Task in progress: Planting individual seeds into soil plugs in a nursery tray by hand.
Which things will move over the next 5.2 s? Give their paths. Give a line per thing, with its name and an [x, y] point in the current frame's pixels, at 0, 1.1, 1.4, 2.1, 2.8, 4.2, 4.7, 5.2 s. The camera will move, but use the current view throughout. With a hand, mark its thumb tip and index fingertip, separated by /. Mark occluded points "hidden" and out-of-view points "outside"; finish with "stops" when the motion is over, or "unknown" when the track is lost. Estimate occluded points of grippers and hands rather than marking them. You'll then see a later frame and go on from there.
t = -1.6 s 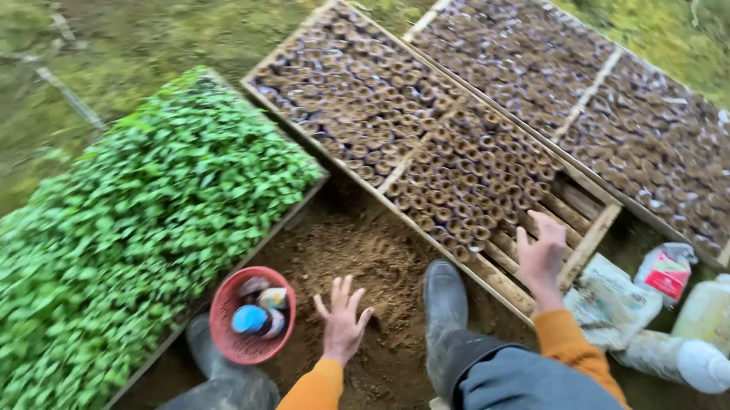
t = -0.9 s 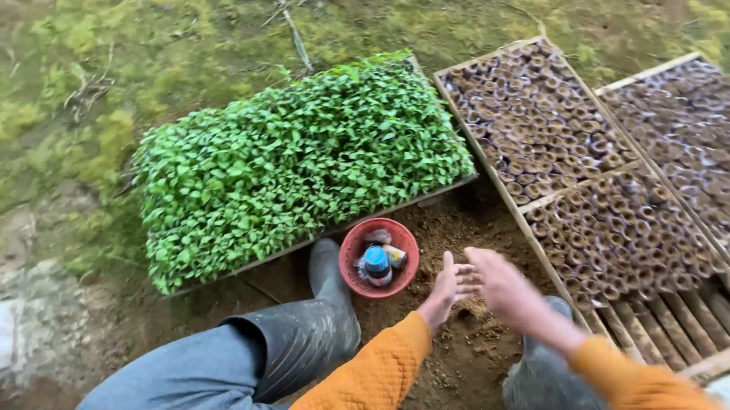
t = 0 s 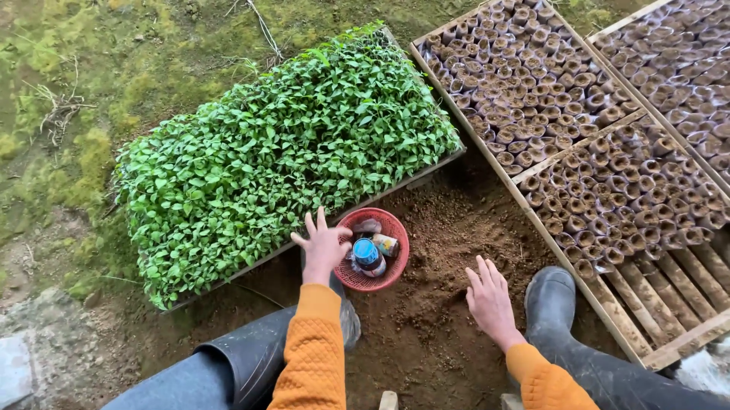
small clear plastic seedling bag: hidden hidden hidden hidden [350, 251] [379, 211] [500, 246] [503, 233]
left hand: [351, 246]/[351, 236] [352, 260]/[349, 255] [353, 252]/[353, 253] [354, 256]/[353, 260] [351, 253]/[349, 256] [388, 216]/[379, 210] [500, 262]/[504, 247] [481, 228]/[489, 224]
right hand: [469, 288]/[468, 270] [464, 290]/[461, 273] [464, 291]/[461, 275] [466, 293]/[462, 276] [465, 292]/[461, 276] [462, 269]/[469, 257] [507, 248]/[505, 242] [517, 231]/[514, 233]

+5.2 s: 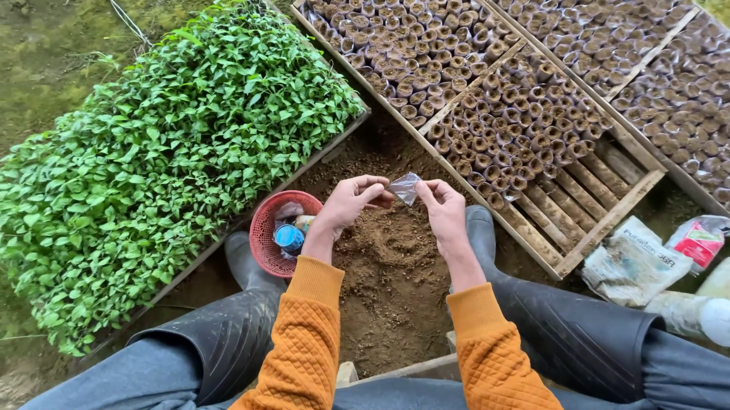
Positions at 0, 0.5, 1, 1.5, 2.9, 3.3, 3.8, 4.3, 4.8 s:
small clear plastic seedling bag: [404, 188] [401, 181] [399, 181] [396, 190] [402, 186] [382, 176] [326, 180] [320, 182] [362, 236]
left hand: [382, 187]/[391, 181] [395, 184]/[390, 164] [395, 180]/[384, 160] [395, 191]/[382, 163] [396, 180]/[393, 165] [378, 174]/[368, 145] [355, 196]/[349, 182] [348, 208]/[343, 206] [379, 267]/[365, 257]
right hand: [416, 182]/[414, 185] [408, 185]/[407, 181] [403, 188]/[404, 185] [401, 189]/[403, 188] [400, 185]/[401, 179] [376, 220]/[383, 191] [357, 207]/[357, 185] [340, 251]/[333, 228] [386, 259]/[374, 242]

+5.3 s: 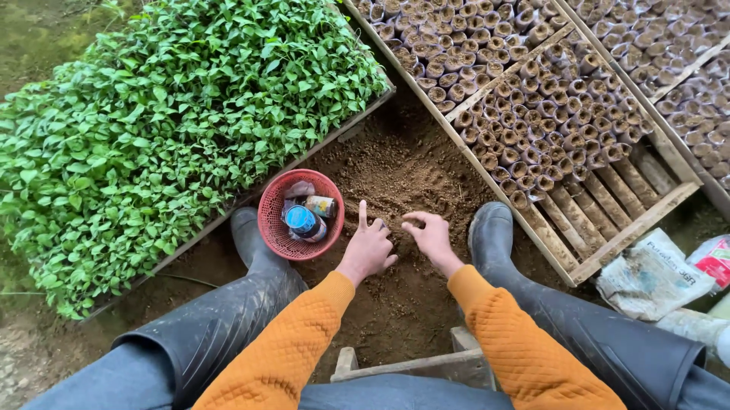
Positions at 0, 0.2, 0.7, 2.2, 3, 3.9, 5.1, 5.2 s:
small clear plastic seedling bag: [382, 227] [384, 224] [381, 222] [388, 220] [371, 217] [384, 221] [365, 223] [365, 223]
left hand: [396, 258]/[385, 246] [402, 255]/[398, 236] [391, 258]/[381, 247] [393, 251]/[392, 239] [376, 245]/[376, 239] [387, 243]/[388, 238] [370, 245]/[367, 244] [371, 246]/[367, 247]
right hand: [402, 226]/[402, 216] [397, 237]/[386, 213] [403, 255]/[429, 235] [409, 242]/[397, 224] [383, 236]/[397, 210] [404, 234]/[387, 215] [378, 243]/[371, 229] [387, 240]/[376, 234]

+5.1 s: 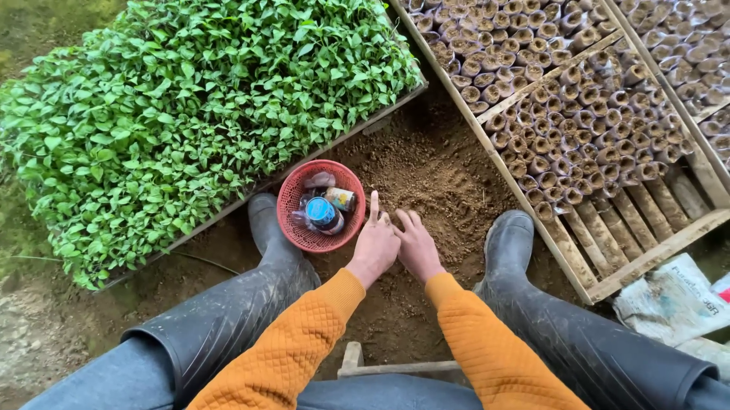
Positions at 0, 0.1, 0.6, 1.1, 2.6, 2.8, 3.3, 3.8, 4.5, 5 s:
small clear plastic seedling bag: [387, 220] [387, 220] [410, 219] [407, 225] [392, 210] [395, 211] [401, 209] stops
left hand: [391, 243]/[387, 242] [392, 244]/[387, 244] [407, 245]/[406, 240] [407, 247]/[411, 241] [386, 196]/[401, 202] [391, 197]/[404, 203] [398, 199]/[410, 204] [403, 194]/[413, 203] [408, 197]/[414, 210] [410, 195]/[417, 207]
right hand: [396, 240]/[390, 225] [404, 238]/[394, 231] [418, 235]/[407, 209] [419, 237]/[413, 214] [406, 239]/[398, 234] [420, 219]/[415, 213] [400, 218]/[408, 208] [403, 220]/[411, 200] [407, 217]/[408, 207] [412, 214]/[409, 212]

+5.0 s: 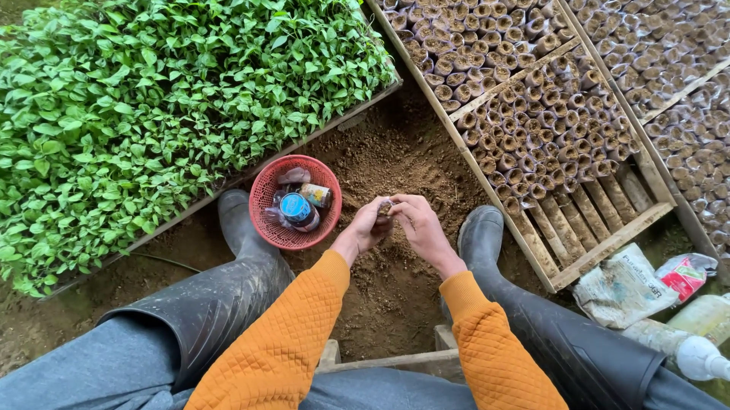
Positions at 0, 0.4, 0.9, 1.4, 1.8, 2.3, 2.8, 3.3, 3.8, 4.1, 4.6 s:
left hand: [391, 196]/[398, 208] [387, 182]/[393, 201] [394, 181]/[398, 204] [393, 180]/[392, 202] [399, 180]/[406, 199] [396, 183]/[408, 202] [394, 185]/[403, 202] [392, 185]/[403, 200] [384, 186]/[394, 204] [380, 190]/[392, 206] [382, 196]/[391, 209]
right hand: [394, 215]/[391, 213] [390, 211]/[391, 209] [396, 208]/[397, 205] [407, 210]/[396, 212] [394, 209]/[400, 197] [399, 224]/[402, 206] [393, 224]/[397, 218] [391, 222]/[393, 216] [405, 215]/[412, 197] [385, 245]/[378, 233] [387, 212]/[391, 202]

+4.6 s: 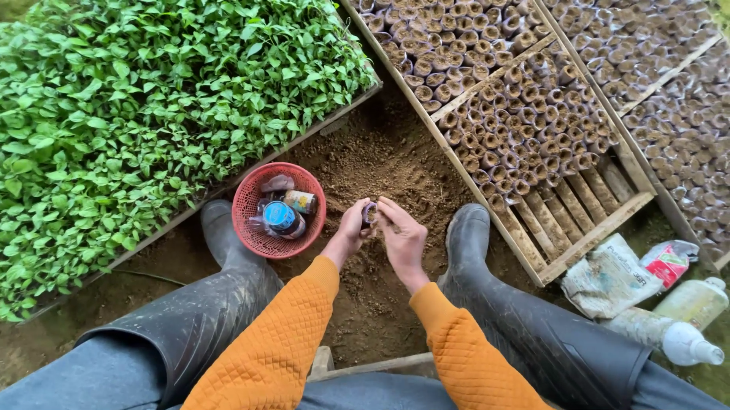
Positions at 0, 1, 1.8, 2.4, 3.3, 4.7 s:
small clear plastic seedling bag: [370, 214] [339, 180] [374, 205] [378, 212] [360, 211] [366, 213]
left hand: [368, 197]/[378, 211] [335, 161]/[346, 174] [376, 185]/[382, 198] [385, 193]/[384, 211] [360, 194]/[369, 204] [365, 195]/[378, 208]
right hand: [372, 214]/[375, 204] [337, 225]/[348, 190] [374, 209]/[378, 193] [388, 215]/[384, 209] [371, 248]/[365, 234] [404, 216]/[399, 196]

